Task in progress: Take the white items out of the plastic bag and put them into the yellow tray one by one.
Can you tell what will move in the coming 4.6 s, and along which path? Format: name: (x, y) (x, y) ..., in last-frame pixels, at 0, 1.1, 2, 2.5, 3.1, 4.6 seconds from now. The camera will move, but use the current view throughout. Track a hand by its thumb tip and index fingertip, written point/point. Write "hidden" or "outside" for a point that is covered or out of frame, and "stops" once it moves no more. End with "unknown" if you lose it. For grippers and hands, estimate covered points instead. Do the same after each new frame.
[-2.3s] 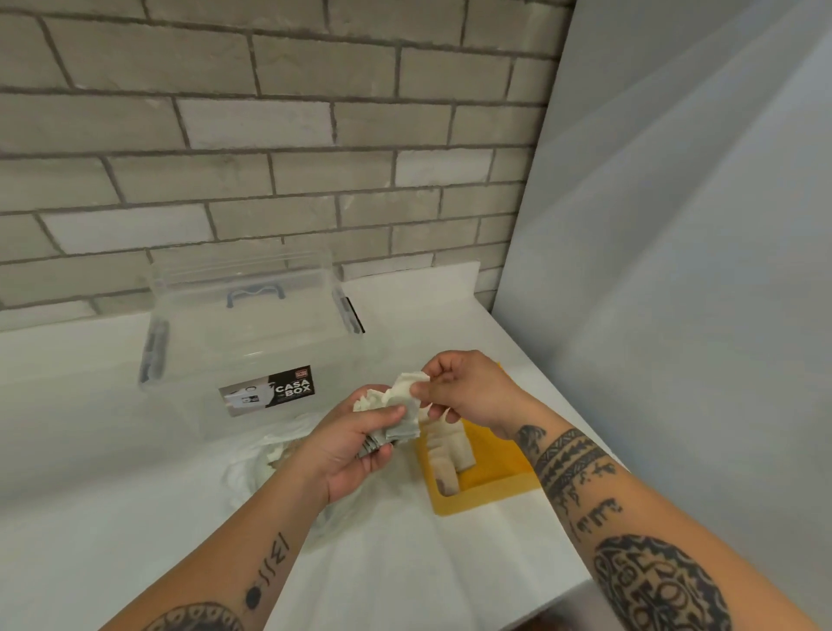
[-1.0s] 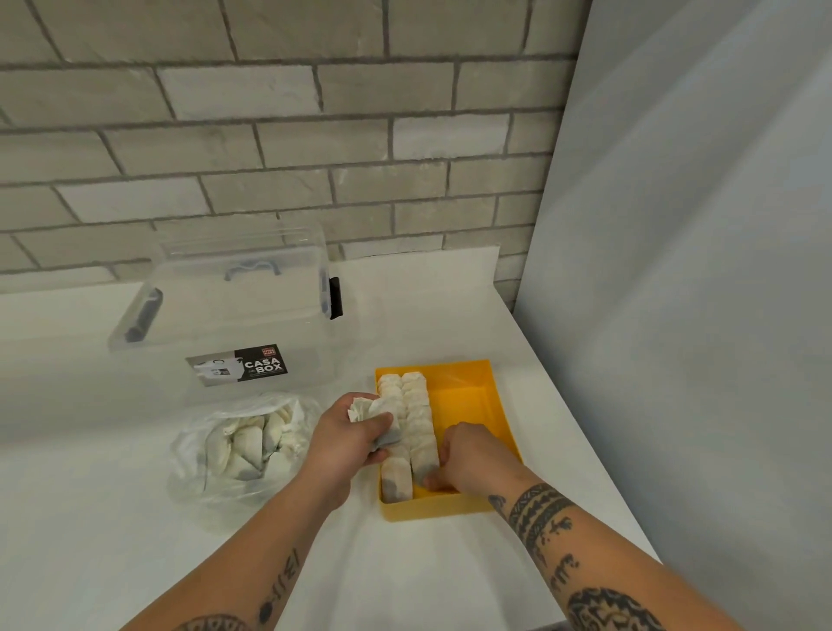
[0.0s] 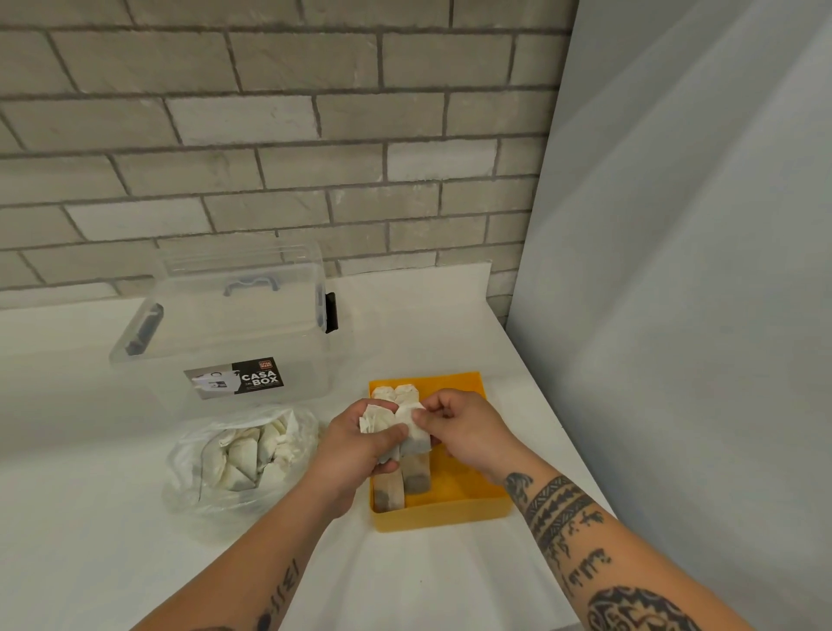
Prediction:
bunch of white tea bags: (378, 423) (355, 443) (381, 419) (373, 415) (358, 426) (369, 427)
white tea bag: (413, 428) (416, 482) (415, 483) (415, 483) hidden hidden
white tea bag: hidden hidden (396, 408) (412, 415) (417, 483) (418, 487)
left hand: (406, 426)/(397, 411) (381, 445)/(369, 436) (387, 414)/(393, 394) (399, 405)/(396, 401) (381, 417)/(375, 416) (368, 417)/(378, 405)
right hand: (414, 412)/(416, 414) (412, 495)/(431, 471) (402, 391)/(403, 397) (407, 395)/(411, 401) (426, 501)/(427, 483) (410, 437)/(422, 432)

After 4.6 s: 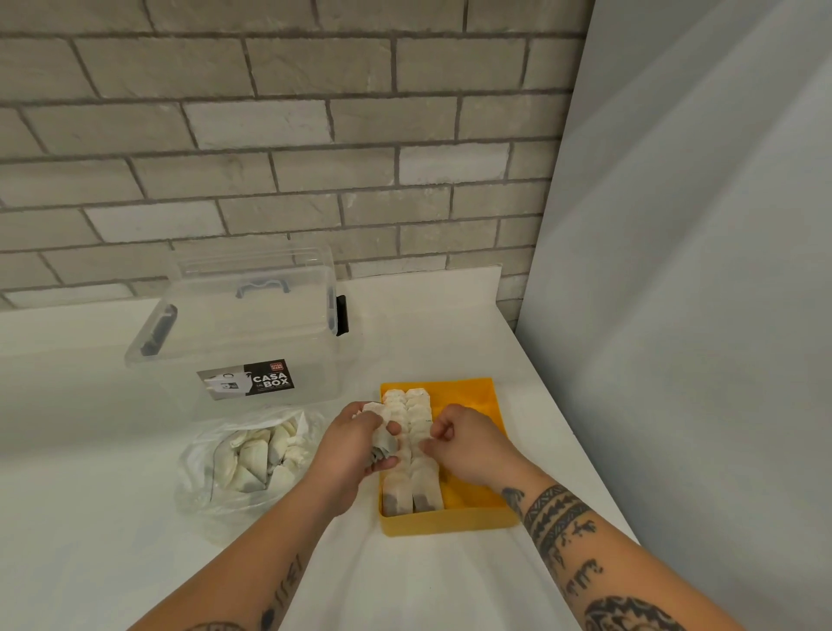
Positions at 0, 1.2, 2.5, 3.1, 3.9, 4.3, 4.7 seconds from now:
bunch of white tea bags: (380, 431) (376, 425) (372, 419) (393, 414) (381, 417) (368, 437) (364, 440)
white tea bag: hidden (406, 448) (399, 496) stops
white tea bag: hidden hidden hidden (411, 409) (433, 425) (429, 485) (431, 494)
left hand: (378, 421)/(388, 409) (402, 426)/(396, 418) (374, 416)/(376, 400) (424, 424)/(402, 392) (399, 416)/(399, 403) (394, 445)/(382, 427) (387, 452)/(379, 430)
right hand: (420, 441)/(432, 437) (405, 453)/(416, 453) (427, 415)/(427, 415) (422, 410)/(417, 406) (433, 417)/(439, 421) (431, 485)/(437, 475) (429, 512)/(442, 481)

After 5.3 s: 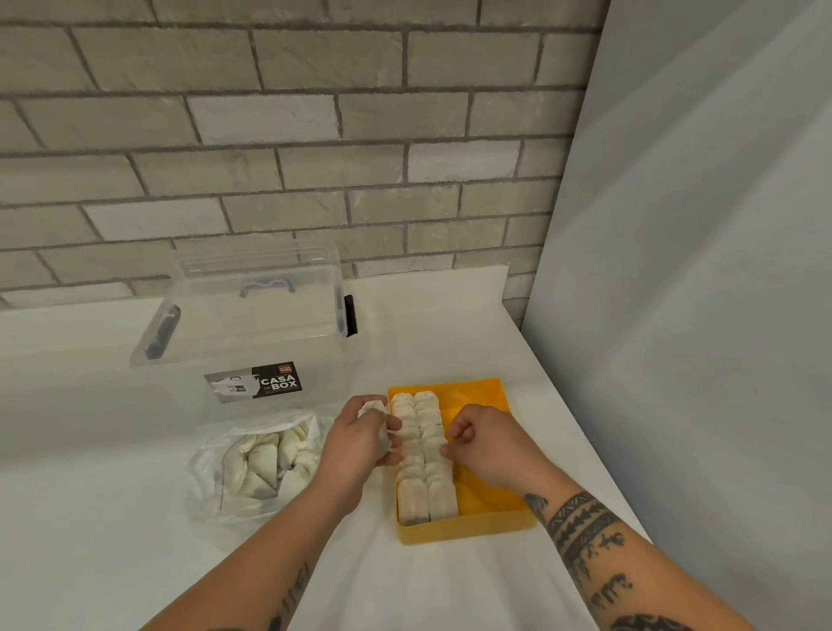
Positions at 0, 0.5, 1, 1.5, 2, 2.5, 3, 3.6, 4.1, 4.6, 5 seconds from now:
bunch of white tea bags: (377, 422) (368, 393) (387, 403) (401, 383) (381, 400) (383, 408) (376, 397) hidden hidden hidden hidden
white tea bag: hidden hidden (413, 408) (437, 391) (456, 401) (448, 408) (448, 407) (449, 401) stops
white tea bag: hidden hidden hidden hidden hidden hidden hidden (432, 376) (458, 407) (450, 415) (450, 411)
left hand: (378, 418)/(389, 401) (388, 386)/(392, 384) (399, 412)/(401, 396) (416, 381)/(421, 375) (394, 401)/(382, 389) (391, 407)/(384, 394) (390, 394)/(379, 384) (445, 358)/(452, 358) (399, 404)/(387, 384) (390, 417)/(388, 394) (390, 417)/(387, 393)
right hand: (439, 447)/(449, 436) (376, 424)/(391, 406) (395, 426)/(412, 424) (443, 397)/(446, 401) (465, 404)/(463, 403) (458, 409)/(454, 407) (457, 402)/(458, 398) (442, 378)/(443, 386) (474, 400)/(471, 396) (464, 407)/(460, 400) (465, 405)/(461, 399)

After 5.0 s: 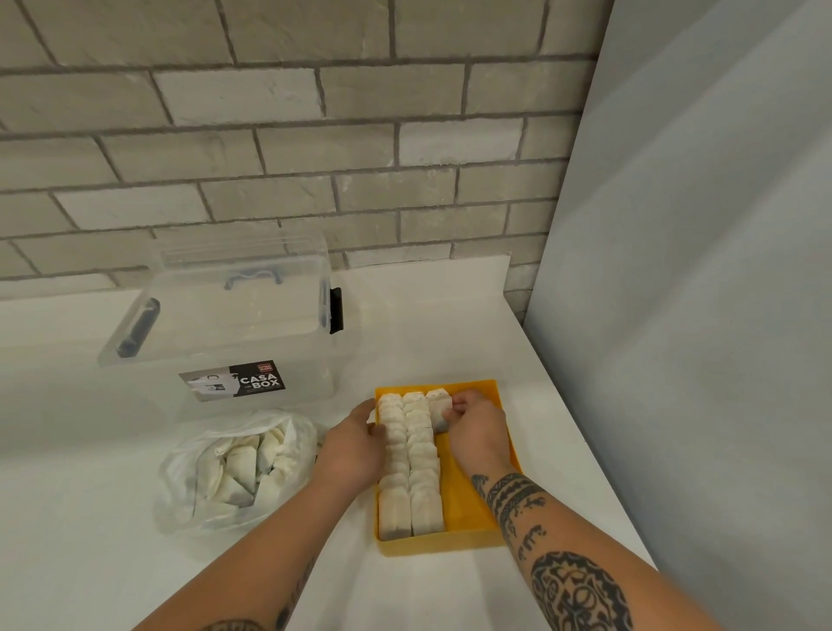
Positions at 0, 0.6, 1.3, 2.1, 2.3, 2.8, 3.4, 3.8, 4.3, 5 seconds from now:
bunch of white tea bags: hidden hidden (239, 471) (209, 443) (183, 430) (166, 470) (144, 453) (130, 453) (200, 444) (317, 395)
white tea bag: hidden hidden hidden hidden hidden hidden (211, 462) (203, 458) (218, 424) (347, 378)
left hand: (374, 420)/(373, 394) (264, 393)/(277, 389) (179, 512)/(205, 455) (139, 423)/(157, 413) (125, 392)/(162, 397) (170, 448)/(220, 425) (159, 426)/(161, 411) (144, 434)/(156, 408) (217, 420)/(240, 404) (350, 401)/(346, 369)
right hand: (456, 408)/(452, 400) (346, 391)/(342, 380) (212, 501)/(248, 450) (213, 442)/(225, 427) (190, 431)/(204, 415) (176, 466)/(171, 403) (217, 464)/(229, 476) (219, 461)/(213, 460) (228, 418)/(235, 420) (357, 385)/(361, 389)

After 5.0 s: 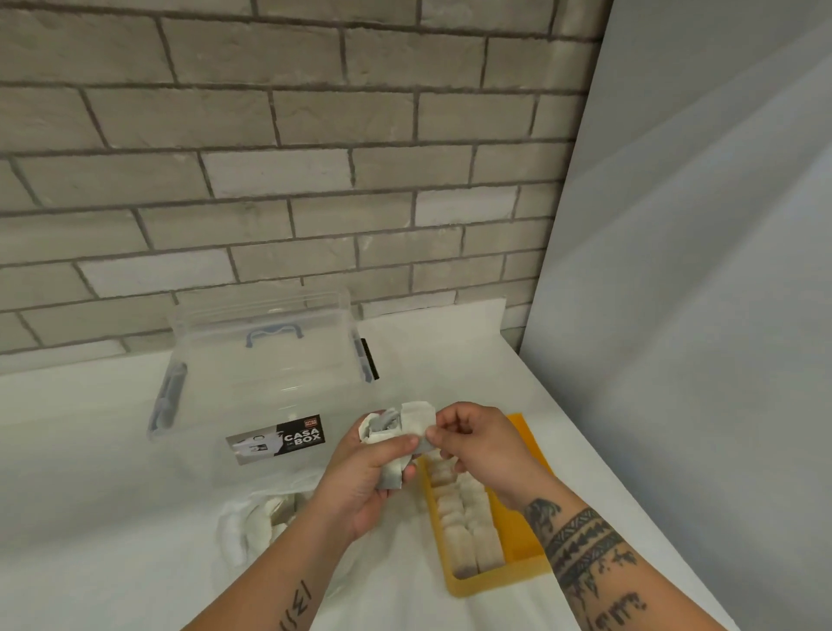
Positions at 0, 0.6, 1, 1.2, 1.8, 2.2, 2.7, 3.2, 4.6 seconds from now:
bunch of white tea bags: (387, 444) (417, 436) (418, 445) (419, 445) (418, 444) (457, 436) (453, 439) (443, 436) (426, 446)
white tea bag: (419, 424) (511, 388) (485, 456) (484, 459) (481, 457) hidden hidden hidden hidden
white tea bag: hidden hidden hidden hidden hidden (466, 447) (489, 436) (491, 427) (484, 461)
white tea bag: hidden hidden hidden hidden hidden hidden hidden (469, 425) (452, 436)
left hand: (423, 446)/(408, 416) (451, 447)/(432, 426) (447, 455)/(428, 436) (447, 452)/(428, 434) (450, 439)/(429, 431) (429, 399)/(472, 419) (479, 419)/(467, 419) (475, 428)/(451, 412) (450, 436)/(430, 423)
right hand: (426, 430)/(430, 434) (511, 386)/(519, 395) (494, 452)/(491, 458) (493, 456)/(489, 458) (495, 450)/(493, 431) (462, 449)/(472, 441) (481, 441)/(496, 440) (496, 433)/(498, 437) (495, 444)/(491, 429)

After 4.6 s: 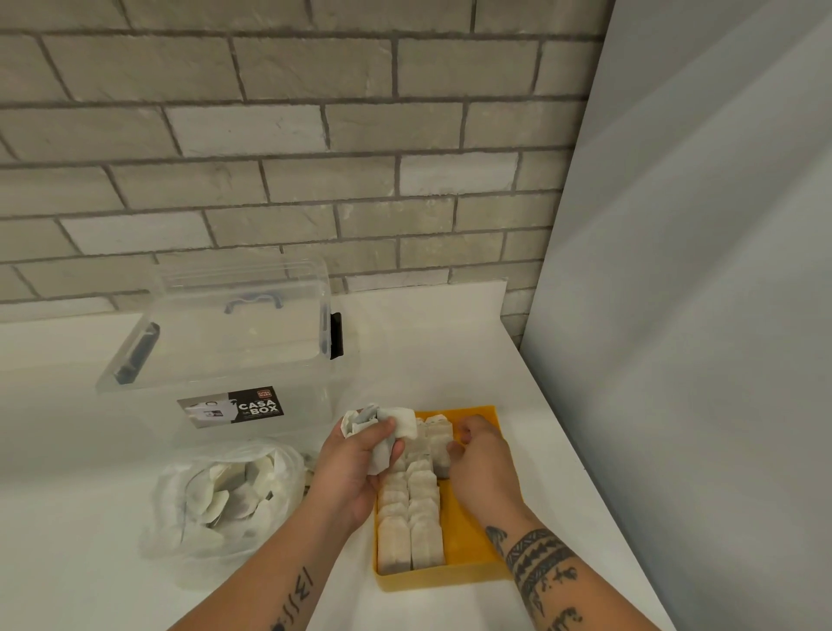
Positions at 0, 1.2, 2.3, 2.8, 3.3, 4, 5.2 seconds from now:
bunch of white tea bags: (372, 431) (383, 424) (373, 426) (377, 434) (393, 419) (398, 422) (379, 435)
white tea bag: (402, 423) (425, 421) (445, 463) (443, 460) (445, 464) (451, 471) hidden
white tea bag: hidden hidden hidden hidden (409, 428) (440, 432) (446, 471)
left hand: (397, 423)/(381, 407) (417, 423)/(403, 412) (399, 427)/(387, 425) (390, 400)/(391, 410) (397, 394)/(410, 398) (433, 424)/(419, 421) (403, 434)/(392, 434)
right hand: (454, 436)/(454, 419) (431, 410)/(432, 398) (451, 464)/(452, 452) (451, 434)/(450, 417) (402, 433)/(416, 420) (428, 425)/(435, 406) (457, 455)/(462, 445)

